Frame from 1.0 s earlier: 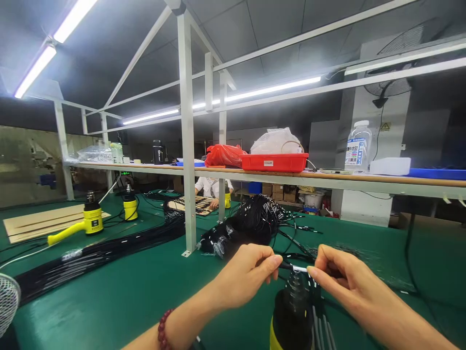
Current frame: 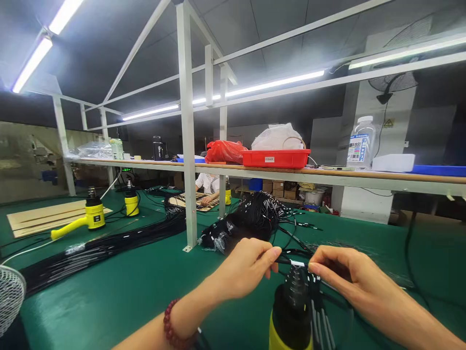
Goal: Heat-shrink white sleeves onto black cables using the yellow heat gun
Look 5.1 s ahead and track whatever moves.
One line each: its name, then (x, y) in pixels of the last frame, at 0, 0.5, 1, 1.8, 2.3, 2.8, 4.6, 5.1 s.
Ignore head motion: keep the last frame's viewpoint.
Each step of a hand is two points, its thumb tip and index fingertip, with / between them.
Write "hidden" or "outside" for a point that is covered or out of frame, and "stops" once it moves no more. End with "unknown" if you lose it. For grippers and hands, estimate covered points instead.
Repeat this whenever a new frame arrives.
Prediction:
black cable with white sleeve: hidden hidden hidden hidden hidden hidden (213, 323) (247, 320)
left hand: (281, 248)/(276, 276) (283, 255)/(279, 264) (281, 247)/(276, 273) (283, 252)/(279, 268) (278, 243)/(271, 276) (282, 246)/(274, 273) (210, 306)/(201, 317) (240, 297)/(228, 302)

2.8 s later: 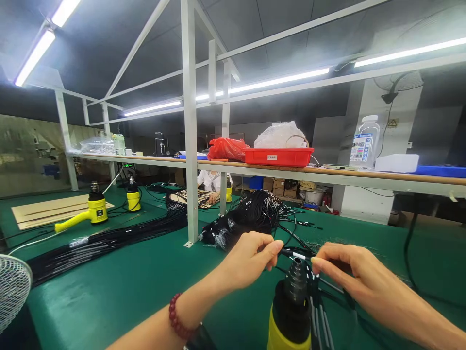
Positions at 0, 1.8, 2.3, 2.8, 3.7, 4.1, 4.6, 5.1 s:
black cable with white sleeve: hidden (216, 314) (250, 311) (299, 280) (300, 259) stops
left hand: (284, 242)/(276, 267) (213, 298)/(204, 308) (243, 290)/(232, 294) (298, 285)/(286, 283) (285, 245)/(274, 267) (286, 246)/(278, 264) (285, 248)/(279, 263) (287, 253)/(282, 260)

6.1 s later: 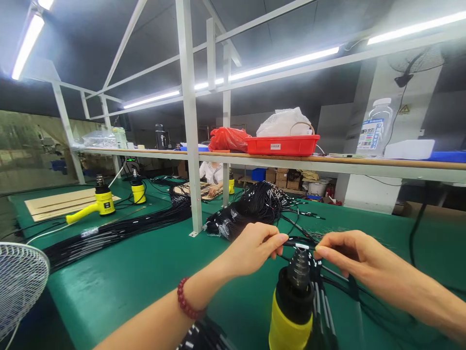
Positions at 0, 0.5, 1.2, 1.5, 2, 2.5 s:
left hand: (288, 236)/(281, 258) (289, 242)/(286, 242) (287, 235)/(280, 243) (285, 230)/(274, 253) (284, 232)/(278, 253) (287, 232)/(281, 246)

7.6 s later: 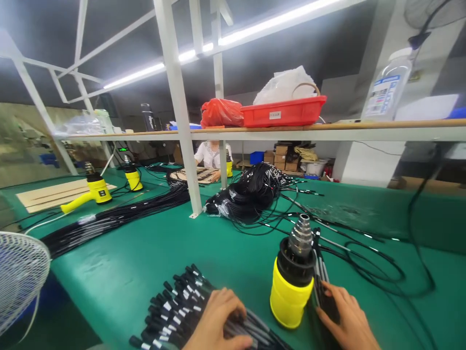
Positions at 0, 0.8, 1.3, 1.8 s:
left hand: (253, 339)/(244, 320) (249, 336)/(231, 337) unknown
right hand: (321, 304)/(318, 285) (314, 293)/(318, 281) (308, 287)/(312, 275) (313, 294)/(317, 282)

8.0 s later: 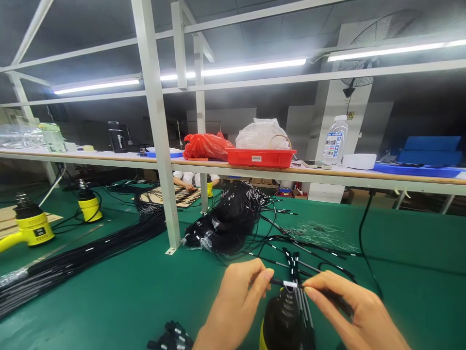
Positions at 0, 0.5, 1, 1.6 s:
left hand: (269, 265)/(266, 296) (272, 273)/(273, 286) (272, 270)/(269, 289) (269, 267)/(263, 296)
right hand: (304, 286)/(303, 301) (310, 288)/(307, 303) (308, 287)/(307, 305) (303, 284)/(312, 316)

